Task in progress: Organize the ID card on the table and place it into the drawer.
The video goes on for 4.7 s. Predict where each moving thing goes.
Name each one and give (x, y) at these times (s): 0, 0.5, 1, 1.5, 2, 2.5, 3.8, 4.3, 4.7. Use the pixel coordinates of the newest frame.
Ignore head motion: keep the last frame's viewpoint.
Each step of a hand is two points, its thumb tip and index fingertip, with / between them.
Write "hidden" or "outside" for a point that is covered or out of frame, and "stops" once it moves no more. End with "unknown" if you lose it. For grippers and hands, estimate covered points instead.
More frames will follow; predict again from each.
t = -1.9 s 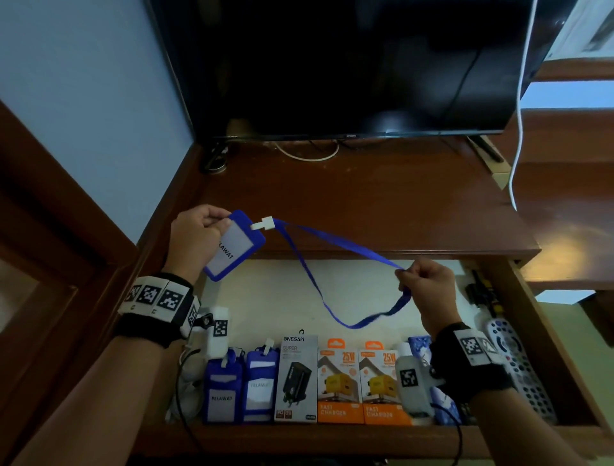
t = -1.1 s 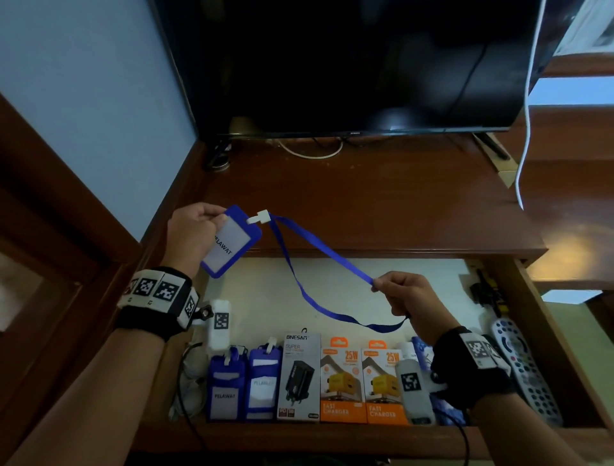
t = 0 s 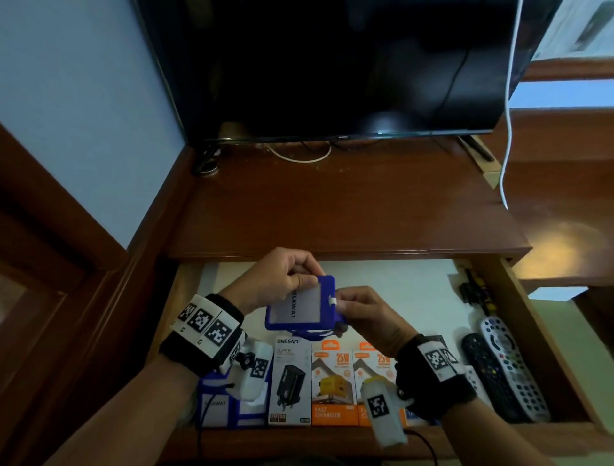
blue ID card holder with lanyard: (300, 304) (318, 292) (331, 269) (327, 299) (327, 310) (328, 325) (321, 351) (353, 390) (293, 284)
left hand: (315, 277)/(322, 277) (308, 262)/(312, 260) (309, 252)/(314, 247) (309, 279)/(317, 273) (310, 299)/(311, 288) (310, 312)/(306, 324) (305, 343)/(307, 351) (329, 374)/(335, 377) (278, 297)/(287, 296)
right hand: (327, 303)/(325, 319) (356, 265)/(345, 281) (330, 288)/(324, 285) (336, 309)/(332, 320) (332, 316)/(334, 328) (338, 326)/(341, 333) (317, 348)/(320, 365) (356, 343)/(352, 360) (321, 334)/(326, 363)

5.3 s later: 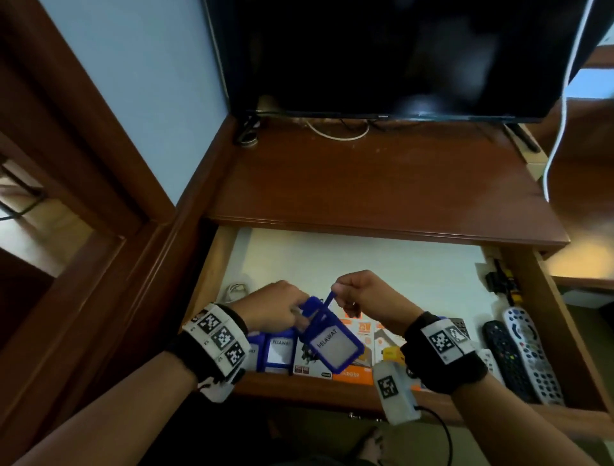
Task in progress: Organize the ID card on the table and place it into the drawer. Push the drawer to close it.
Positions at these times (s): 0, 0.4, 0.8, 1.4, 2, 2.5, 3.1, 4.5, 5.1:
blue ID card holder with lanyard: (329, 336) (325, 278) (318, 285) (318, 288) (246, 348) (250, 344) (243, 322) (243, 322) hidden
wooden drawer: (384, 319) (384, 319) (384, 319) (384, 319) (384, 319) (384, 319) (384, 319) (369, 290) (368, 248)
left hand: (311, 325)/(310, 324) (301, 281)/(313, 276) (290, 287)/(301, 281) (294, 290)/(307, 287) (251, 325)/(242, 323) (260, 330)/(264, 304) (286, 348)/(293, 317) (330, 359)/(331, 336) (335, 263)/(341, 209)
right hand: (333, 285)/(342, 304) (320, 292)/(322, 302) (304, 309)/(305, 319) (306, 317)/(307, 331) (377, 367)/(385, 379) (380, 368)/(388, 382) (367, 380)/(384, 390) (377, 358)/(366, 340) (381, 269)/(400, 212)

